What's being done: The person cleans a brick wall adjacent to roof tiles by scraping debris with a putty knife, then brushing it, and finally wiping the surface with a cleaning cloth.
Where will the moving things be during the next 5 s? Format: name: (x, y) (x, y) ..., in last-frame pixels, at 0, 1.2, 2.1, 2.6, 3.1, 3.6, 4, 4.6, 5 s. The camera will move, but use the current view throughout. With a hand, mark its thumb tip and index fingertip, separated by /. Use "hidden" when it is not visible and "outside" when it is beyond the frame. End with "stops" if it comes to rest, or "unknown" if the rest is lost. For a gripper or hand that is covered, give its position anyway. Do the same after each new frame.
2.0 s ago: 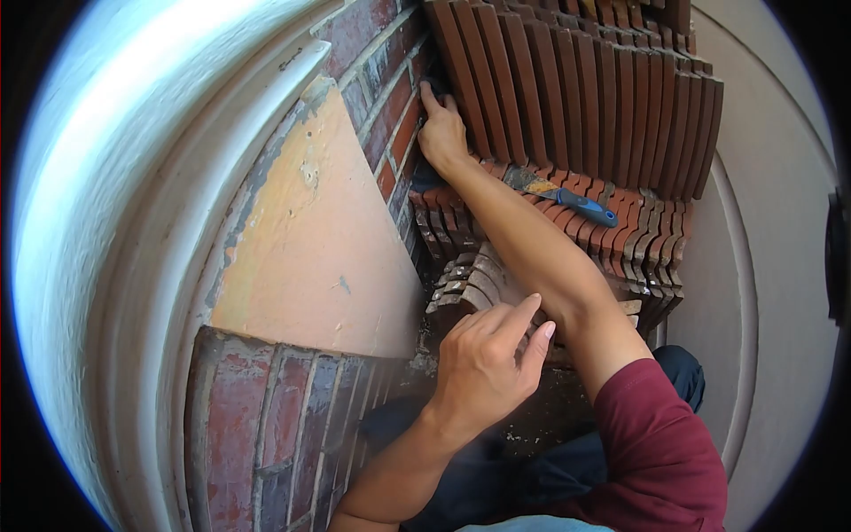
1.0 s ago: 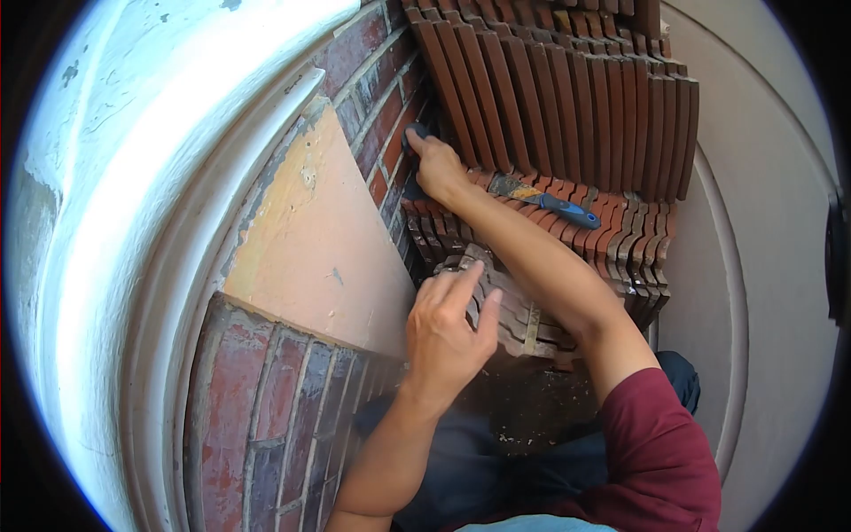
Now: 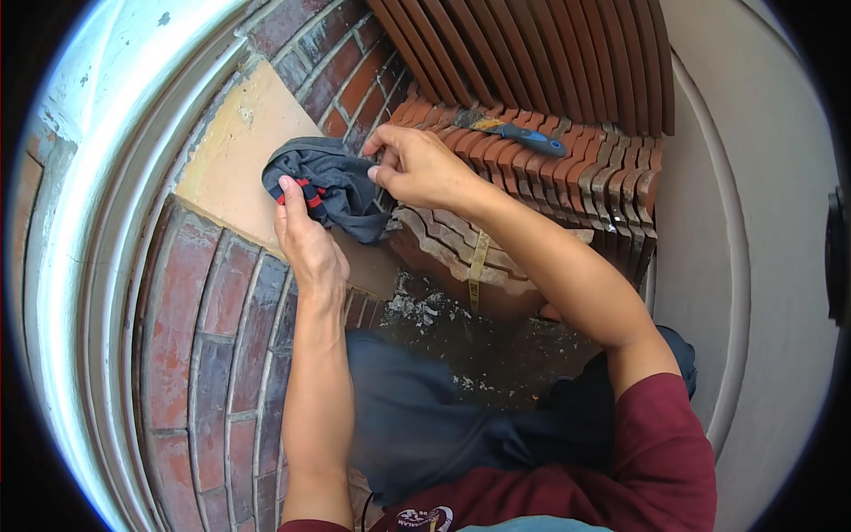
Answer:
dark grey cloth with red stripe: (330, 184) (365, 117) (384, 134) (390, 138) (383, 112) (382, 126) (374, 130) (385, 140) (391, 148)
left hand: (280, 179)/(306, 164) (374, 169)/(356, 145) (395, 187)/(369, 149) (402, 195)/(379, 156) (401, 197)/(384, 164) (415, 197)/(398, 162) (386, 186)/(349, 147) (369, 112)/(378, 105) (361, 121)/(383, 120)
right hand: (374, 171)/(373, 155) (351, 67)/(384, 64) (371, 37)/(388, 30) (367, 47)/(385, 42) (346, 57)/(375, 46) (354, 42)/(384, 36) (360, 95)/(383, 68) (414, 133)/(417, 89) (522, 143)/(517, 122)

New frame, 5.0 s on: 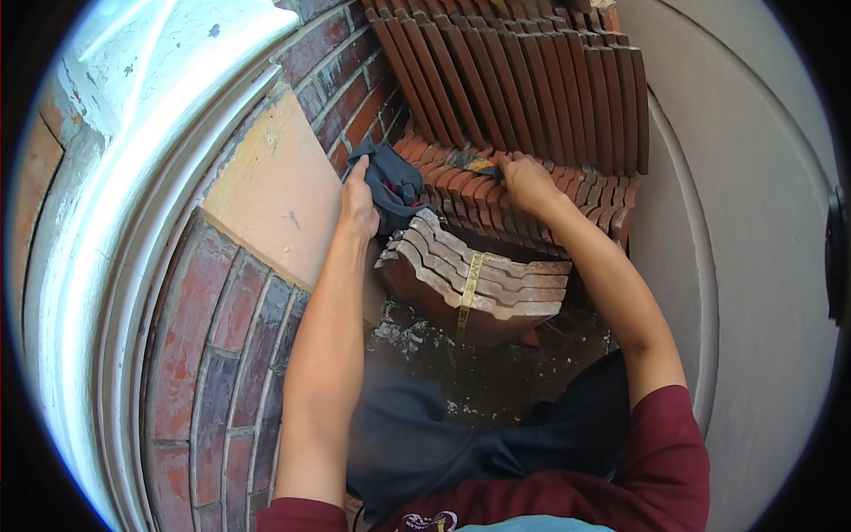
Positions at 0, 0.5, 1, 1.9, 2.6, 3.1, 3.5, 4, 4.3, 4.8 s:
dark grey cloth with red stripe: (392, 184) (392, 187) (394, 139) (391, 102) (384, 92) (381, 88) (383, 92) (383, 114) (391, 96) (390, 90)
blue-handled putty knife: (500, 169) (464, 178) (409, 184) hidden hidden hidden hidden (383, 133) (388, 125) (390, 133)
left hand: (367, 156)/(386, 156) (375, 161)/(384, 148) (406, 145)/(406, 130) (394, 137)/(382, 122) (382, 124)/(375, 107) (374, 123)/(375, 107) (375, 123)/(376, 106) (377, 138)/(365, 132) (385, 149)/(366, 139) (405, 151)/(374, 133)
right hand: (510, 183)/(506, 164) (481, 196)/(476, 179) (395, 170)/(390, 161) (388, 120)/(394, 112) (376, 107)/(385, 110) (368, 108)/(382, 110) (368, 109)/(381, 111) (372, 131)/(369, 138) (382, 105)/(376, 116) (381, 104)/(375, 114)

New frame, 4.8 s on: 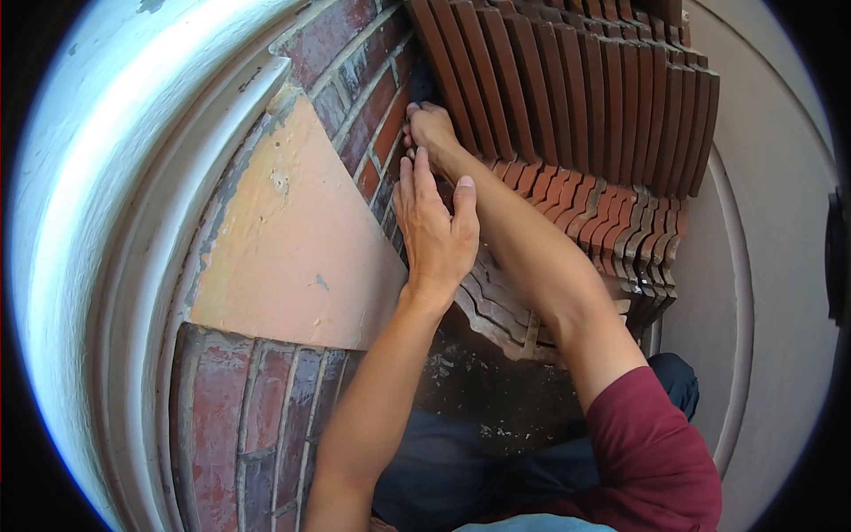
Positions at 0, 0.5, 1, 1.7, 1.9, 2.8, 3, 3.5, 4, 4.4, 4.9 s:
dark grey cloth with red stripe: (422, 88) (423, 87) (422, 129) (419, 148) (422, 149) (422, 136) (429, 114) (425, 113) (428, 93) (427, 84) (427, 92)
blue-handled putty knife: (419, 140) (424, 152) (428, 166) (437, 201) (467, 209) hidden hidden (416, 141) (418, 125) (416, 108) (414, 120)
left hand: (464, 181)/(416, 151) (464, 183)/(412, 150) (422, 171)/(390, 163) (399, 163)/(394, 162) (398, 163)/(397, 165) (426, 166)/(421, 164) (449, 153)/(425, 128) (491, 177)/(473, 153) (513, 185)/(496, 157) (509, 193)/(492, 167) (514, 195)/(501, 169)
right hand: (410, 105)/(403, 118) (412, 102)/(404, 114) (427, 172)/(417, 161) (437, 212)/(424, 191) (465, 216)/(452, 205) (412, 172)/(401, 177) (403, 166)/(393, 154) (417, 147)/(409, 135) (416, 141)/(411, 131) (413, 111)/(419, 97) (412, 124)/(410, 114)

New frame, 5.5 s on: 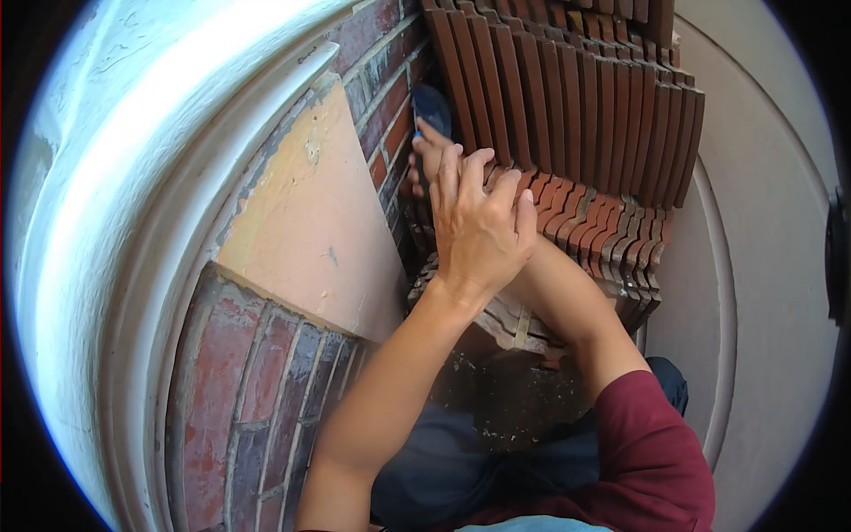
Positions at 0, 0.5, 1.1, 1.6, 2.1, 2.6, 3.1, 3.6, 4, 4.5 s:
dark grey cloth with red stripe: (432, 108) (427, 161) (434, 197) (442, 194) (445, 192) (437, 193) (439, 199) (437, 152) (441, 178) (477, 201)
blue-handled putty knife: (419, 134) (461, 181) (521, 255) (568, 201) (563, 198) (537, 187) (498, 202) (460, 190) (498, 174) (527, 155)
left hand: (523, 193)/(511, 170) (465, 183)/(417, 152) (409, 184)/(399, 175) (432, 161)/(418, 156) (430, 157)/(411, 153) (410, 151)/(413, 157) (425, 149)/(415, 146) (440, 153)/(425, 135) (407, 150)/(420, 150) (448, 143)/(475, 148)
right hand: (417, 140)/(416, 124) (436, 212)/(414, 194) (536, 265)/(507, 230) (580, 214)/(566, 187) (579, 214)/(561, 183) (542, 205)/(526, 182) (503, 207)/(483, 199) (453, 187)/(446, 167) (485, 195)/(484, 172) (509, 187)/(510, 156)

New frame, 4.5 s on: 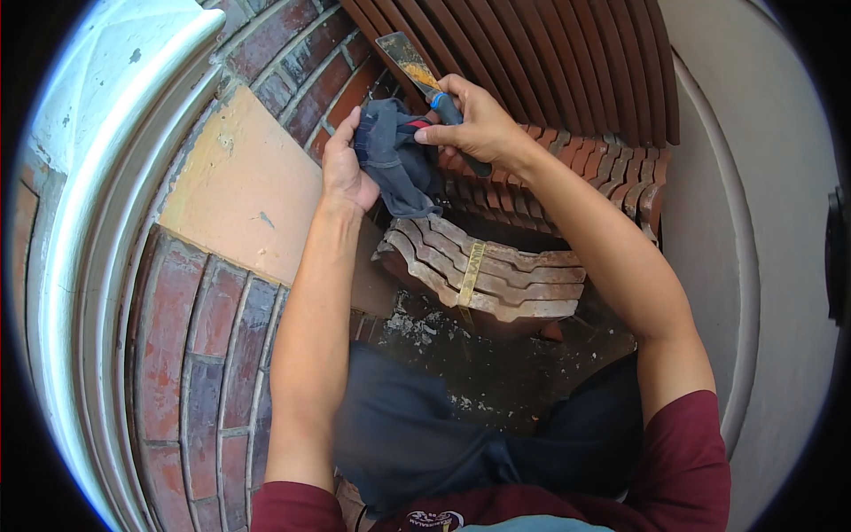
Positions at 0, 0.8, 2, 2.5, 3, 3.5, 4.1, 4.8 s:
dark grey cloth with red stripe: (394, 154) (434, 183) (381, 117) (377, 103) (371, 75) (368, 68) stops
blue-handled putty knife: (437, 100) (452, 89) (413, 144) (392, 122) hidden hidden hidden hidden
left hand: (356, 107)/(385, 105) (411, 137)/(411, 142) (379, 143)/(379, 138) (365, 110)/(371, 106) (367, 106)/(365, 90) (350, 97)/(354, 77) (342, 94)/(346, 74) (350, 101)/(346, 80)
right hand: (417, 134)/(425, 105) (438, 132)/(447, 96) (397, 146)/(399, 142) (379, 115)/(383, 96) (368, 86)/(378, 76) (357, 87)/(373, 86) stops

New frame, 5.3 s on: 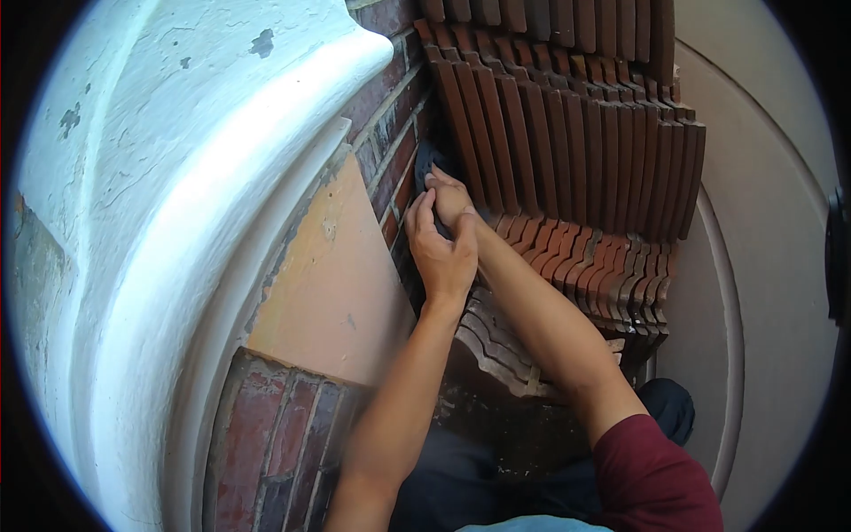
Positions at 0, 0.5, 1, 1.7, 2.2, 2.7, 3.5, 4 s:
dark grey cloth with red stripe: (429, 162) (427, 155) (434, 144) (434, 148) (434, 179) (432, 216) (439, 198) hidden
blue-handled putty knife: hidden hidden hidden hidden (444, 197) (504, 262) (565, 245) (564, 245)
left hand: (466, 208)/(424, 188) (470, 221)/(435, 195) (493, 237)/(466, 207) (496, 243)/(473, 215) (455, 226)/(417, 205) (415, 223)/(424, 228) (448, 160)/(441, 141) (451, 164)/(449, 138)
right hand: (426, 174)/(428, 162) (426, 165)/(425, 152) (429, 159)/(433, 152) (431, 163)/(435, 153) (442, 196)/(443, 172) (510, 285)/(507, 245) (564, 254)/(562, 228) (565, 255)/(560, 233)

